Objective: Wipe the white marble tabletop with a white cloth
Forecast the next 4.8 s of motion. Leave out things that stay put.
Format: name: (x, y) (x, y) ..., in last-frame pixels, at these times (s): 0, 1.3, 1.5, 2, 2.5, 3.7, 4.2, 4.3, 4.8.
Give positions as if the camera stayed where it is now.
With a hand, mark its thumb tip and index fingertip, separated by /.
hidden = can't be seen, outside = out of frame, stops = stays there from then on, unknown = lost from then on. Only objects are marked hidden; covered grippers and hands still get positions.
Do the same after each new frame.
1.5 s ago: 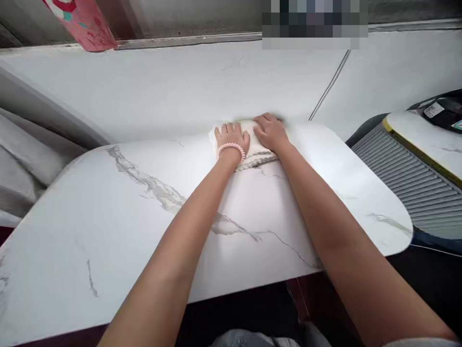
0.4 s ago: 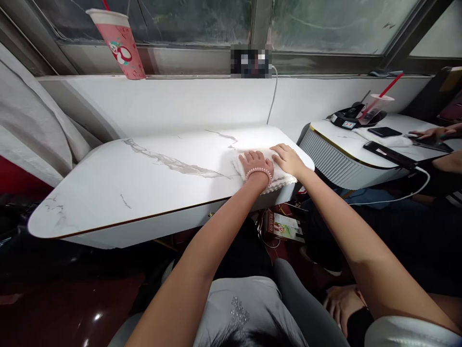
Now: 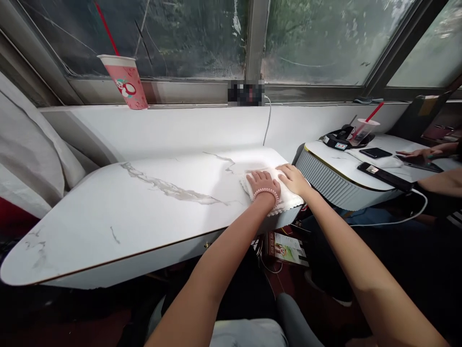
folded white cloth: (275, 191) (257, 156) (258, 157) (269, 167) (283, 188) (250, 173) (237, 159) (237, 159) (234, 161)
left hand: (274, 180)/(264, 172) (255, 146)/(250, 146) (257, 148)/(252, 145) (269, 158)/(262, 153) (283, 175)/(273, 168) (247, 162)/(242, 157) (236, 148)/(234, 147) stops
right hand: (279, 175)/(274, 171) (261, 145)/(258, 143) (262, 146)/(259, 144) (274, 156)/(271, 153) (289, 173)/(284, 168) (254, 160)/(251, 156) (243, 147)/(241, 144) (242, 146)/(240, 144) (240, 150)/(238, 146)

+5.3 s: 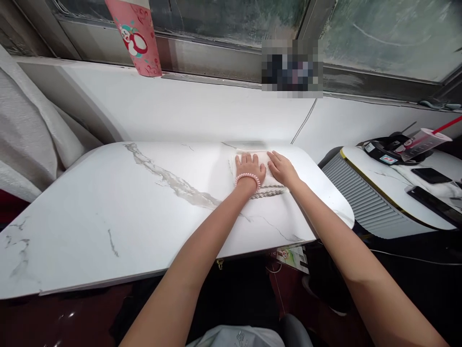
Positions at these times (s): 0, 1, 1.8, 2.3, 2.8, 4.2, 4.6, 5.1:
folded white cloth: (260, 174) (265, 205) (262, 212) (256, 221) (235, 200) (215, 157) (211, 175) (204, 211)
left hand: (262, 164)/(255, 155) (269, 193)/(258, 178) (270, 203)/(258, 185) (257, 207)/(248, 191) (237, 185)/(235, 175) (210, 145)/(212, 141) (207, 161)/(208, 154) (200, 195)/(203, 183)
right hand: (268, 162)/(265, 154) (298, 182)/(292, 173) (279, 199)/(273, 182) (260, 209)/(257, 189) (240, 188)/(240, 173) (218, 146)/(215, 141) (215, 163)/(212, 156) (209, 200)/(206, 190)

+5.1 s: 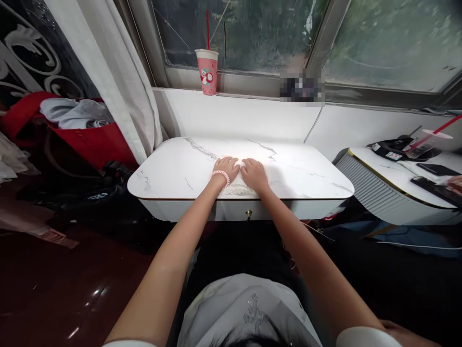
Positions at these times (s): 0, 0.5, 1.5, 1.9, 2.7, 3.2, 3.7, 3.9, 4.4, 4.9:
folded white cloth: (238, 178) (223, 182) (208, 149) (208, 147) (204, 166) (191, 189) (186, 168) (186, 160) (186, 147) (185, 145)
left hand: (237, 165)/(237, 161) (221, 169)/(222, 164) (208, 138)/(210, 138) (208, 137)/(209, 137) (205, 154)/(207, 153) (193, 174)/(197, 170) (186, 156)/(190, 153) (185, 149)/(189, 147) (185, 137)/(189, 137) (182, 136)/(186, 137)
right hand: (243, 168)/(240, 164) (226, 168)/(224, 167) (211, 138)/(212, 138) (211, 137)/(212, 137) (208, 155)/(211, 154) (191, 177)/(200, 169) (187, 156)/(191, 155) (186, 149)/(190, 148) (186, 137)/(191, 137) (184, 135)/(189, 135)

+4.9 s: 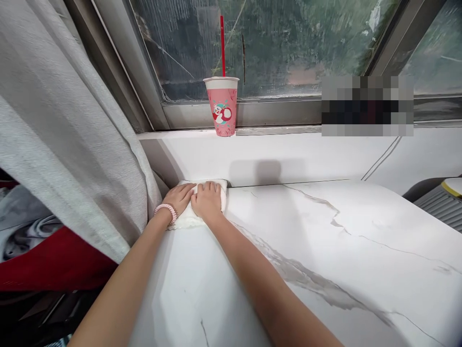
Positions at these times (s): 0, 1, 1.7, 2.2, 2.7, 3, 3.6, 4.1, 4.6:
folded white cloth: (195, 203) (163, 341) (178, 291) (188, 217) (185, 208) (182, 221) (155, 325) outside (177, 252)
left hand: (190, 190)/(195, 187) (160, 306)/(170, 272) (179, 261)/(186, 241) (184, 203)/(188, 196) (183, 194)/(186, 188) (181, 206)/(185, 197) (155, 290)/(163, 258) (162, 324)/(170, 275) (178, 231)/(184, 214)
right hand: (194, 192)/(200, 188) (163, 331)/(181, 285) (182, 276)/(191, 254) (187, 205)/(192, 201) (185, 197)/(191, 191) (184, 210)/(193, 200) (155, 315)/(177, 274) outside/(181, 305) (177, 240)/(188, 222)

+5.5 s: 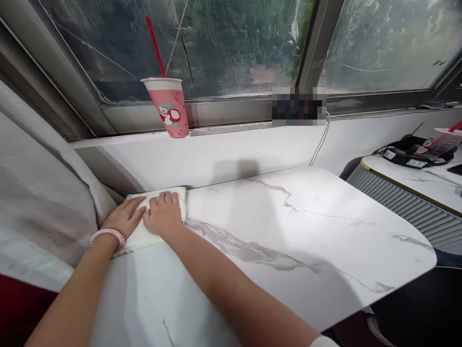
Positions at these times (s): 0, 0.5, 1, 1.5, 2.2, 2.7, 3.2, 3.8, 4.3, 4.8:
folded white cloth: (147, 219) (142, 276) outside (176, 259) (174, 212) (176, 214) (193, 260) (225, 290) (217, 227) (215, 201)
left hand: (142, 206)/(143, 199) (132, 258)/(137, 239) (125, 336)/(131, 294) (173, 241)/(172, 225) (169, 194)/(169, 189) (171, 199)/(169, 194) (189, 238)/(181, 228) (219, 266)/(209, 246) (211, 208)/(206, 201) (210, 184)/(207, 181)
right hand: (145, 209)/(154, 199) (135, 272)/(148, 245) outside/(139, 325) (178, 254)/(180, 234) (175, 199)/(179, 191) (178, 204)/(182, 193) (195, 252)/(198, 231) (225, 272)/(223, 248) (218, 208)/(216, 203) (217, 182)/(215, 181)

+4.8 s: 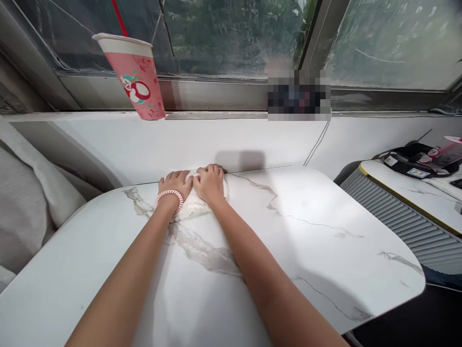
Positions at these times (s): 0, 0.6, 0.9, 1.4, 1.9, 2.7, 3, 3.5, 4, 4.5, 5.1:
folded white cloth: (195, 196) (207, 215) (219, 249) (245, 306) (243, 253) (230, 186) (231, 186) (250, 216) (320, 288) (299, 240) (276, 186)
left hand: (191, 177)/(189, 173) (201, 196)/(196, 188) (214, 227)/(205, 212) (241, 280)/(223, 251) (242, 234)/(229, 219) (224, 169)/(222, 167) (226, 172)/(221, 169) (244, 200)/(233, 194) (327, 269)/(294, 240) (302, 227)/(279, 209) (276, 172)/(266, 169)
right hand: (197, 176)/(197, 174) (209, 196)/(211, 184) (223, 226)/(223, 209) (250, 276)/(246, 247) (249, 230)/(244, 215) (235, 166)/(234, 166) (236, 169)/(235, 168) (251, 195)/(247, 182) (328, 255)/(312, 230) (304, 217)/(298, 198) (282, 168)/(279, 165)

